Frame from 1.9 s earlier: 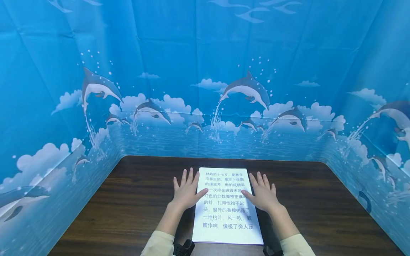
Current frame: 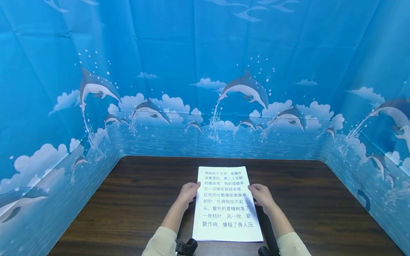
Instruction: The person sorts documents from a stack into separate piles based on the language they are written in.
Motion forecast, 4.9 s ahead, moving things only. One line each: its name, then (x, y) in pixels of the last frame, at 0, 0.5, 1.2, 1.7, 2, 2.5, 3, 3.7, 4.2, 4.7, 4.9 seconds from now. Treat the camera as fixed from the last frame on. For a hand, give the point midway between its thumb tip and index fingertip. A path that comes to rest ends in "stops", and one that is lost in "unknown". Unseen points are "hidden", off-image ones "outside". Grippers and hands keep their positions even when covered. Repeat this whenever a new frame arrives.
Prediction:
white sheet with Chinese text: (225, 200) (225, 199) (225, 201) (215, 193) (202, 189) (179, 187) (165, 191) (164, 201) stops
left hand: (194, 184) (193, 183) (190, 190) (180, 184) (169, 182) (144, 178) (130, 181) (129, 193) (127, 195) unknown
right hand: (246, 186) (247, 183) (245, 194) (237, 189) (226, 185) (204, 183) (190, 188) (186, 198) (185, 195) (192, 186) (201, 181)

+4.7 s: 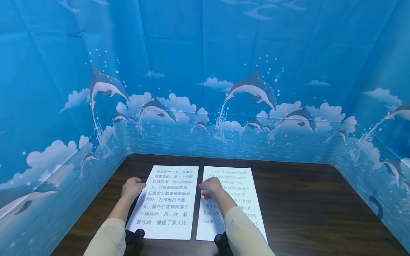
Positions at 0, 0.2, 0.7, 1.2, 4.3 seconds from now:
white sheet with English text: (229, 201) (229, 201) (229, 201) (229, 201) (246, 188)
right hand: (197, 186) (206, 181) (230, 179) (249, 185) (270, 180)

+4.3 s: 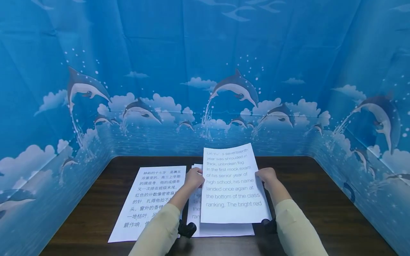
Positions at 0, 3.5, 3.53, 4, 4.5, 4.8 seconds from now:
white sheet with English text: (233, 183) (282, 200) stops
left hand: (198, 176) (250, 191) (250, 191) (249, 188) (237, 180) (225, 174)

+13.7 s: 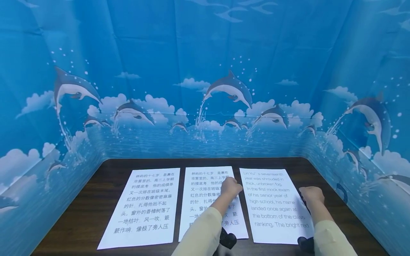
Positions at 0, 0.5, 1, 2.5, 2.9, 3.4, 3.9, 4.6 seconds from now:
left hand: (234, 186) (217, 178) (200, 175) (179, 193) stops

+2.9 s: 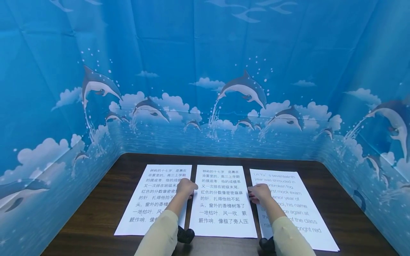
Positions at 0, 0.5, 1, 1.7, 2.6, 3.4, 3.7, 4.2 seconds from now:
white sheet with Chinese text: (222, 198) (222, 198) (222, 199) (222, 200) (214, 190) (191, 185) (182, 185) (172, 187)
left hand: (190, 188) (188, 187) (191, 188) (190, 188) (182, 180) (159, 174) (150, 173) (139, 174)
right hand: (247, 190) (245, 190) (245, 189) (243, 193) (237, 184) (214, 181) (206, 181) (195, 182)

